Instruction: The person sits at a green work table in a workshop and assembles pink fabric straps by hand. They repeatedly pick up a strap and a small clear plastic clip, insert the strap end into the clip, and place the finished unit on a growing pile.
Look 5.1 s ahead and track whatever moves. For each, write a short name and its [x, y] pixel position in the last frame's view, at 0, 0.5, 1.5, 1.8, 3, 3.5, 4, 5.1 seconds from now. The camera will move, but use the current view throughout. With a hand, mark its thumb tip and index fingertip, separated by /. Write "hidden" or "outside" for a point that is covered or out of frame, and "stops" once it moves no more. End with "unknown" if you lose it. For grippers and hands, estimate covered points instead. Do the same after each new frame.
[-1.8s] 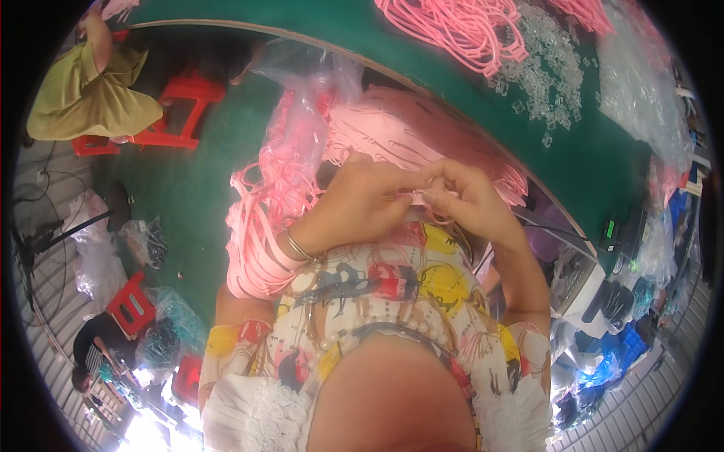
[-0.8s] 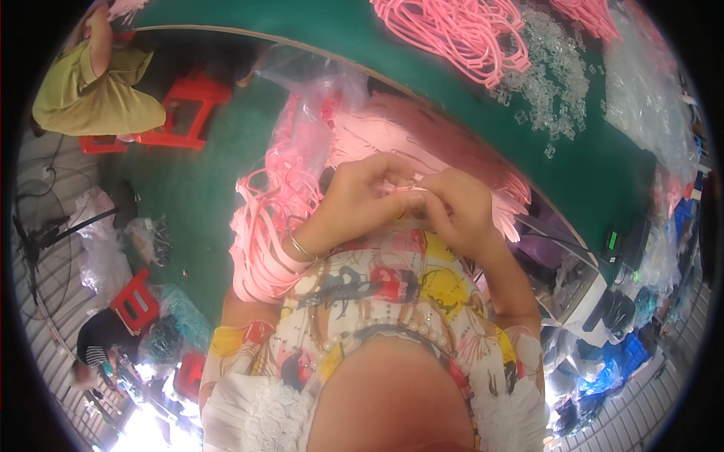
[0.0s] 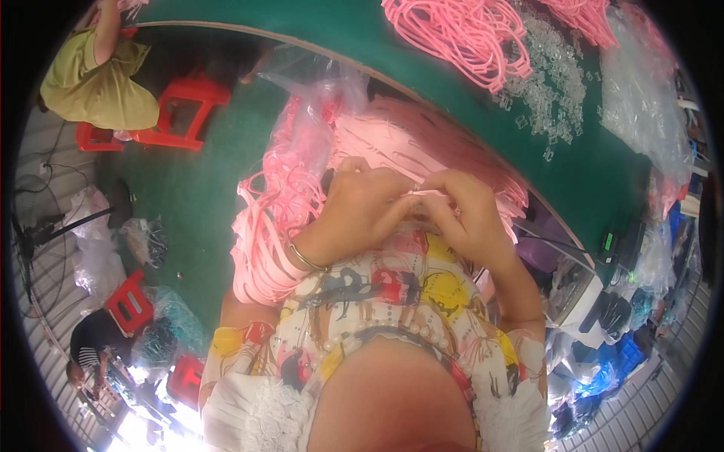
pink fabric strap: [424, 193] [421, 202] [418, 179] [410, 156] [434, 158] [435, 167] [459, 195] [459, 193]
left hand: [409, 199]/[411, 191] [408, 203]/[410, 197] [399, 178]/[401, 173] [351, 160]/[355, 155] [357, 121]/[387, 111] [429, 152]/[439, 139] [424, 183]/[449, 131] [425, 182]/[451, 140]
right hand: [429, 200]/[430, 191] [426, 192]/[427, 208] [412, 191]/[409, 181] [457, 183]/[448, 170] [494, 203]/[480, 195] [426, 198]/[452, 145] [453, 224]/[475, 163] [455, 222]/[463, 162]

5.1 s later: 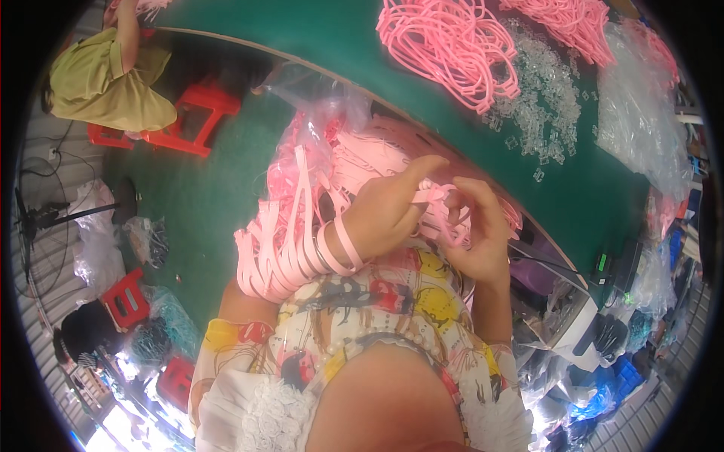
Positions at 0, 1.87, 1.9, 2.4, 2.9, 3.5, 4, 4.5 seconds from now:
pink fabric strap: [445, 210] [440, 233] [441, 234] [446, 237] [447, 238] [447, 233] [455, 243] [448, 240]
left hand: [412, 199]/[439, 159] [419, 224]/[414, 227] [420, 226]/[416, 229] [442, 223]/[442, 218] [433, 230]/[445, 211] [448, 209]/[452, 207] [445, 230]/[458, 222] [514, 172]/[524, 162]
right hand: [441, 238]/[449, 180] [457, 239]/[454, 243] [457, 241]/[456, 245] [465, 248]/[464, 251] [465, 250]/[464, 250] [462, 249]/[467, 254] [461, 260]/[461, 258] [458, 260]/[459, 257]

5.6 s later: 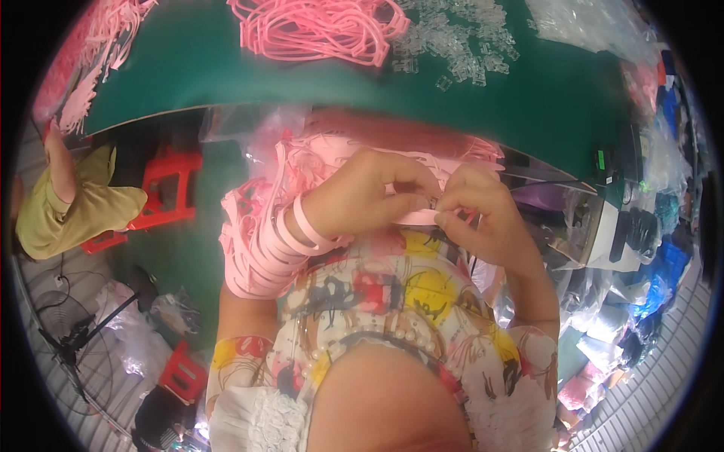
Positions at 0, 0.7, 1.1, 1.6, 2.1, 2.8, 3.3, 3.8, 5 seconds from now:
pink fabric strap: [421, 217] [428, 209] [424, 220] [416, 215] [414, 209] [404, 192] [395, 226] [383, 196] [369, 32]
small clear plastic clip: [433, 203] [428, 200] [421, 222] [411, 216] [408, 209] [398, 190] hidden hidden hidden
left hand: [419, 204]/[431, 195] [416, 205]/[423, 195] [414, 227]/[417, 226] [403, 210]/[408, 220] [400, 208]/[408, 211] [395, 201]/[393, 199] [384, 219]/[390, 223] [372, 196]/[370, 191] [423, 221]/[439, 207]
right hand: [442, 217]/[447, 216] [439, 210]/[438, 211] [432, 217]/[432, 219] [424, 214]/[427, 211] [421, 212]/[420, 203] [414, 201]/[412, 190] [412, 234]/[399, 228] [388, 197]/[381, 187] [396, 75]/[376, 61]

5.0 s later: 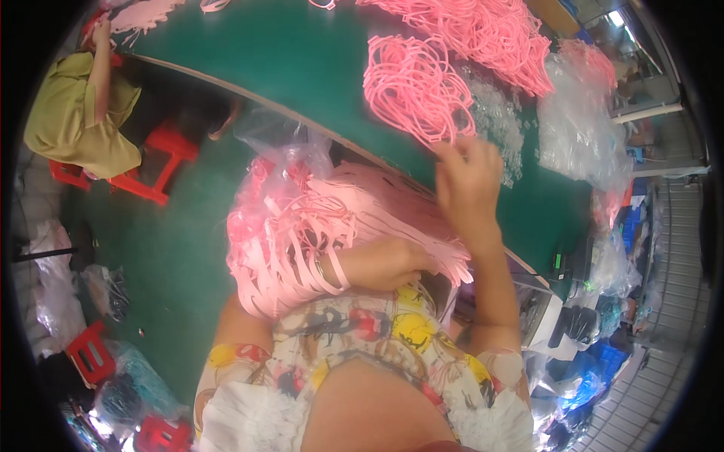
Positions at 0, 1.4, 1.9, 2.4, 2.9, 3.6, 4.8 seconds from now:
pink fabric strap: hidden [442, 269] [450, 271] [434, 280] [391, 262] [392, 266] [384, 252]
left hand: [417, 279]/[432, 271] [391, 280]/[402, 273] [417, 283]/[420, 276] [411, 268]/[414, 267] [380, 250]/[392, 251] [384, 254]/[395, 258] [370, 247]/[369, 256]
right hand: [446, 164]/[439, 149] [442, 270]/[446, 261] [445, 277]/[450, 267] [455, 288]/[445, 281] [413, 254]/[405, 260] [406, 254]/[403, 264] [405, 239]/[401, 246]

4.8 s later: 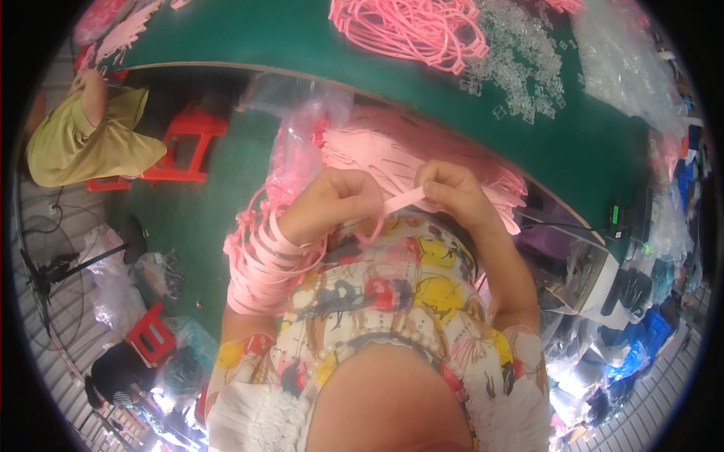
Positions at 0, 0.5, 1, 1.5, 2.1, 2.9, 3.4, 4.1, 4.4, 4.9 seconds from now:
pink fabric strap: [398, 203] [407, 203] [411, 207] [426, 223] [419, 212] [398, 226] [405, 212] [402, 192] [406, 189] [397, 197]
small clear plastic clip: [499, 113] [499, 113] [499, 113] [505, 112] [431, 185] [393, 205] [399, 203] [400, 191] [398, 187] [394, 191]
left hand: [378, 199]/[380, 209] [377, 209]/[375, 217] [382, 220]/[382, 225] [404, 233]/[401, 237] [399, 224]/[398, 226] [380, 221]/[381, 229] [395, 213]/[404, 202] [390, 201]/[397, 194] [399, 192]/[403, 191] [387, 208]/[385, 197]
right hand: [425, 187]/[423, 195] [440, 185]/[426, 182] [438, 190]/[429, 180] [499, 119]/[506, 110] [441, 183]/[435, 178] [402, 226]/[401, 218] [409, 196]/[406, 200] [409, 193]/[409, 188] [409, 194]/[410, 188] [410, 201]/[410, 199]

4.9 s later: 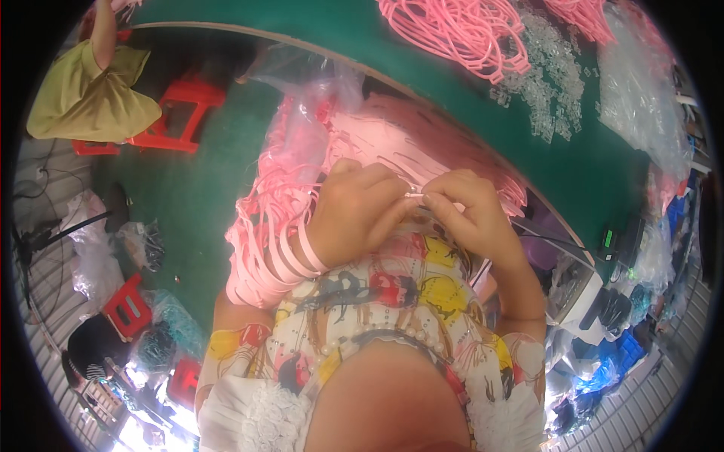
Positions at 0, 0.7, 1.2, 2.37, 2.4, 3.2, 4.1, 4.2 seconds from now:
pink fabric strap: [415, 195] [415, 207] [404, 229] [480, 174] [468, 173] [454, 188] [443, 186] [445, 193]
left hand: [404, 205]/[404, 194] [406, 218]/[408, 217] [396, 189]/[405, 203] [347, 120]/[373, 116] [360, 119]/[389, 119] [423, 172]/[435, 159] [426, 169]/[427, 158] [432, 175]/[436, 166]
right hand: [429, 201]/[428, 199] [423, 200]/[422, 214] [416, 193]/[416, 186] [541, 222]/[525, 208] [525, 218]/[508, 203] [449, 206]/[473, 148] [431, 205]/[451, 155] [425, 202]/[445, 155]

